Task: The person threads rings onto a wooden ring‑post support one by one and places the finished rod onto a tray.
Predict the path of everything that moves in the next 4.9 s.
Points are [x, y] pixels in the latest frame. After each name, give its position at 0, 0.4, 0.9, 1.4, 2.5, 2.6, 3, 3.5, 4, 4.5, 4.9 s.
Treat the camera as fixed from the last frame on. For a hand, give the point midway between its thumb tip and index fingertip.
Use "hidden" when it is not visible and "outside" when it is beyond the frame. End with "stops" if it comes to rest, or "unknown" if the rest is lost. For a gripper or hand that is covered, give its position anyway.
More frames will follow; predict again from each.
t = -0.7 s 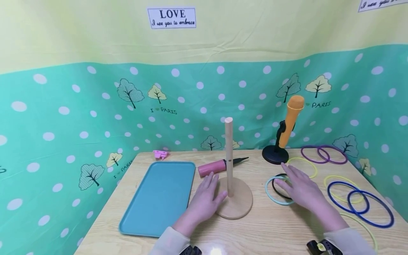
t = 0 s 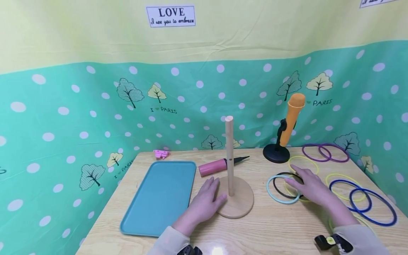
light blue ring: [283, 190] [283, 190] [283, 190] [284, 191] [279, 177] [278, 174] [273, 164] [268, 148] [268, 136] [260, 127] [249, 127]
left hand: [219, 187] [221, 193] [222, 193] [222, 194] [222, 199] stops
right hand: [288, 173] [292, 176] [290, 179] [290, 184] [287, 169] [287, 166] [283, 157] [280, 142] [283, 132] [278, 124] [268, 122]

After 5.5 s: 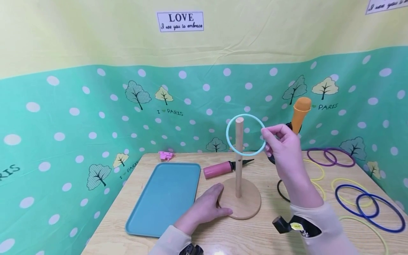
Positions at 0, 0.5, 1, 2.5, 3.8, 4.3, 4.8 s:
light blue ring: [246, 135] [242, 144] [243, 154] [241, 184] [240, 194] stops
right hand: [261, 130] [256, 138] [256, 149] [247, 175] [246, 185] stops

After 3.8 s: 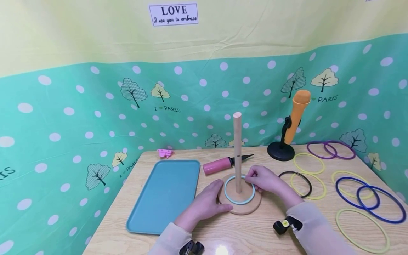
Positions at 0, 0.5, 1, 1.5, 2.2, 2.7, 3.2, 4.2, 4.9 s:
right hand: [245, 181] [245, 182] [245, 182] [244, 181] [260, 166] [283, 159] [298, 160] [305, 172] [304, 175]

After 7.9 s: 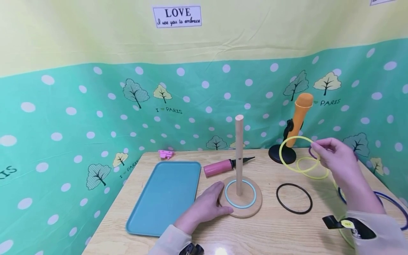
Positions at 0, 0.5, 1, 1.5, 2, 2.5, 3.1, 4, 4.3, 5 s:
yellow ring: [300, 154] [291, 145] [282, 134] [266, 130] [250, 132] [245, 138] [243, 150] [243, 169] [242, 173] [241, 184]
right hand: [311, 144] [305, 133] [294, 122] [280, 115] [263, 119] [256, 126] [254, 138] [251, 156] [249, 161] [246, 173]

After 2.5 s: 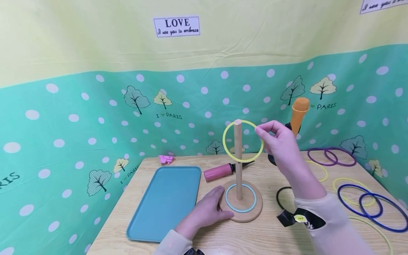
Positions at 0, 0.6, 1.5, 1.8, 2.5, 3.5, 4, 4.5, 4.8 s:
yellow ring: [243, 141] [242, 153] [242, 172] [241, 176] [241, 187] [240, 196] stops
right hand: [254, 130] [252, 141] [250, 159] [248, 165] [245, 176] [244, 185] stops

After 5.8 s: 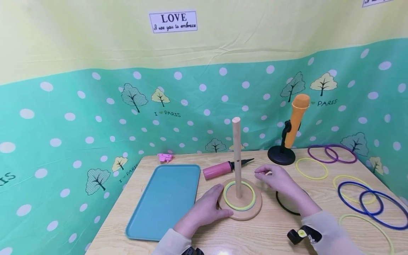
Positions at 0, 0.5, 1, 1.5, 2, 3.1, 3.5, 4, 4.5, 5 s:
right hand: [254, 176] [271, 173] [285, 171] [294, 175] [294, 182] [294, 188] [294, 189] [294, 189] [293, 187] [293, 182]

